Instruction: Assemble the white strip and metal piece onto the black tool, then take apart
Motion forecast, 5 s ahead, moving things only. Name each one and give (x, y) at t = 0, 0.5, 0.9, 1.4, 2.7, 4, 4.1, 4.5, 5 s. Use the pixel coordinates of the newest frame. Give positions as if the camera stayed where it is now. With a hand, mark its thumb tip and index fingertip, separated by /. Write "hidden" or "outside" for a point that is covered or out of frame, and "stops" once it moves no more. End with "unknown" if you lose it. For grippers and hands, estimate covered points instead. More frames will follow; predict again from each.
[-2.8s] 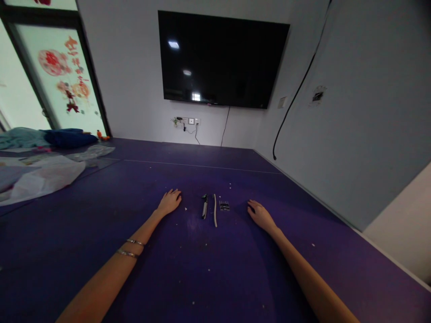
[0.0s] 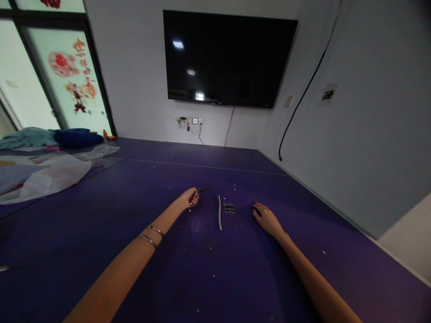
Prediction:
black and silver razor handle: hidden (196, 199) (197, 200) (197, 201) (206, 196) (212, 195) (212, 195) (214, 194) (215, 198)
white strip-shaped brush: (220, 213) (220, 213) (220, 213) (220, 213) (220, 213) (220, 211) (220, 210) (230, 191) (234, 187)
right hand: (254, 211)/(252, 205) (254, 211)/(252, 205) (254, 211)/(251, 205) (254, 211)/(251, 205) (254, 211)/(251, 205) (215, 213)/(222, 217) (217, 213)/(221, 216) (238, 199)/(237, 204) (248, 191)/(241, 188)

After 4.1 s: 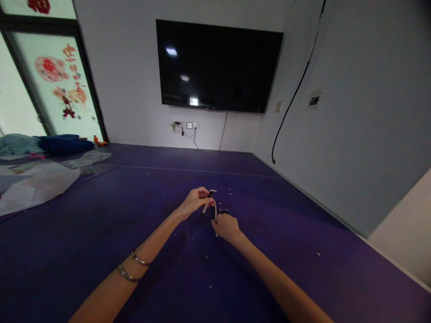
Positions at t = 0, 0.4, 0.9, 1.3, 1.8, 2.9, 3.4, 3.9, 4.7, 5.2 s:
black and silver razor handle: (207, 201) (208, 200) (210, 204) (211, 204) (212, 205) stops
white strip-shaped brush: (215, 216) (225, 196) (229, 192) (227, 197) (228, 196) (229, 197) (227, 200) (231, 197) (230, 201) (233, 197)
left hand: (214, 199)/(210, 197) (215, 200)/(209, 198) (216, 206)/(211, 201) (216, 207)/(210, 202) (220, 209)/(213, 203) (219, 209)/(212, 204) (220, 210)/(214, 205) stops
right hand: (213, 219)/(217, 222) (234, 204)/(233, 209) (242, 196)/(235, 192) (239, 197)/(234, 195) (239, 197)/(235, 194) (241, 198)/(235, 195) (241, 200)/(235, 197) (244, 198)/(238, 196) stops

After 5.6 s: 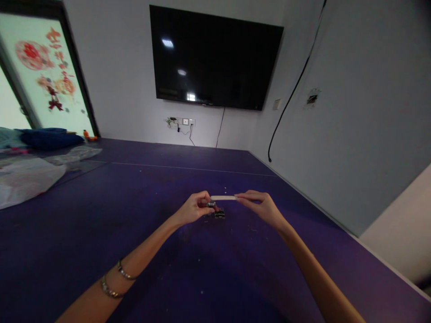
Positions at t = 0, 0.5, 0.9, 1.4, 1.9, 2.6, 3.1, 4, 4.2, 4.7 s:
black and silver razor handle: (209, 205) (209, 204) (209, 205) (210, 206) (212, 207) (211, 208) (212, 209) (213, 209) (210, 208) (203, 199)
white strip-shaped brush: (228, 197) (229, 200) (228, 199) (228, 201) (230, 202) (228, 201) (228, 199) (231, 191) (238, 180) (231, 198)
left hand: (216, 212)/(209, 206) (215, 210)/(210, 204) (216, 211)/(210, 206) (217, 212)/(212, 207) (218, 214)/(212, 208) (218, 214)/(212, 208) (219, 216)/(212, 209) (220, 215)/(211, 208) (217, 207)/(209, 203) (208, 195)/(210, 199)
right hand: (240, 200)/(234, 197) (241, 201)/(235, 198) (240, 201)/(234, 199) (240, 202)/(234, 200) (242, 203)/(236, 199) (241, 202)/(235, 198) (241, 200)/(235, 197) (246, 195)/(240, 191) (249, 189)/(243, 181) (233, 206)/(230, 197)

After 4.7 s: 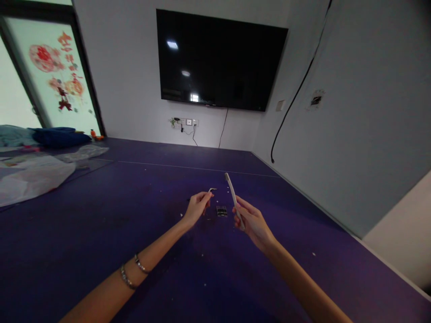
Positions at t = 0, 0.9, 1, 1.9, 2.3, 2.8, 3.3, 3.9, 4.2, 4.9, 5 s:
white strip-shaped brush: (234, 196) (226, 204) (225, 208) (227, 209) (228, 210) (229, 211) (227, 215) (230, 214) (227, 218) stops
right hand: (235, 204)/(232, 196) (228, 220)/(226, 208) (228, 222)/(226, 211) (228, 223)/(227, 211) (229, 225)/(227, 211) (229, 227)/(228, 213) (230, 227)/(227, 217) (230, 227)/(227, 217) (229, 230)/(226, 219) stops

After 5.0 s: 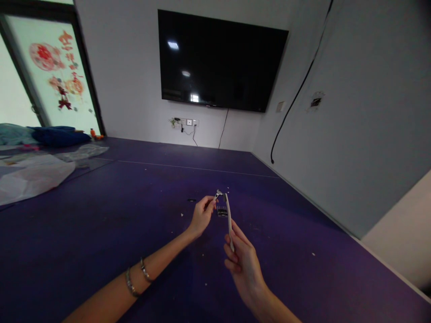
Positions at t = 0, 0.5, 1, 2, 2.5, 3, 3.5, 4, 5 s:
black and silver razor handle: (215, 198) (218, 200) (214, 199) (209, 197) (213, 200) (215, 202) (214, 202) (214, 202) (222, 214)
white strip-shaped brush: (229, 219) (230, 217) (231, 217) (239, 195) (237, 198) (234, 199) (238, 200) (239, 200) (235, 198)
left hand: (216, 201)/(218, 202) (218, 203)/(220, 204) (214, 200)/(218, 202) (211, 199)/(215, 198) (215, 202)/(219, 204) (218, 203)/(221, 207) (216, 202)/(219, 206) (216, 203)/(219, 207) (225, 207)/(227, 211)
right hand: (230, 231)/(229, 219) (229, 231)/(228, 218) (232, 228)/(229, 218) (244, 196)/(243, 205) (242, 198)/(243, 207) (240, 199)/(241, 205) (242, 199)/(243, 206) (243, 199)/(243, 205) (241, 198)/(240, 203)

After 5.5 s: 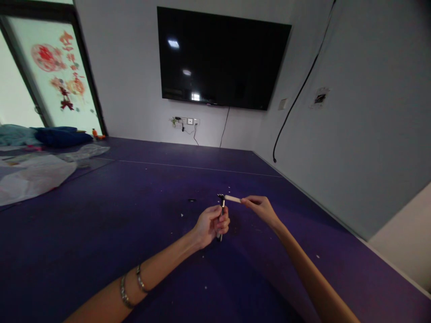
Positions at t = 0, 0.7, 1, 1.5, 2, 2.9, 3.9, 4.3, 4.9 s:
black and silver razor handle: (222, 214) (214, 202) (214, 203) (214, 201) (213, 204) (217, 205) (215, 205) (217, 208) (218, 209)
white strip-shaped brush: (238, 200) (237, 197) (234, 197) (235, 191) (220, 219) (225, 214) (221, 223) (227, 219) (227, 225)
left hand: (224, 209)/(226, 212) (217, 203)/(221, 204) (218, 205)/(222, 206) (217, 202)/(219, 205) (217, 203)/(219, 206) (220, 207)/(221, 210) (221, 207)/(221, 211) (222, 209)/(222, 213) (223, 210)/(223, 213)
right hand: (242, 199)/(242, 206) (246, 197)/(245, 201) (243, 197)/(241, 201) (237, 200)/(235, 204) (221, 223)/(218, 230) (224, 223)/(219, 229) (222, 227)/(216, 233) (226, 227)/(222, 234) (227, 230)/(223, 236)

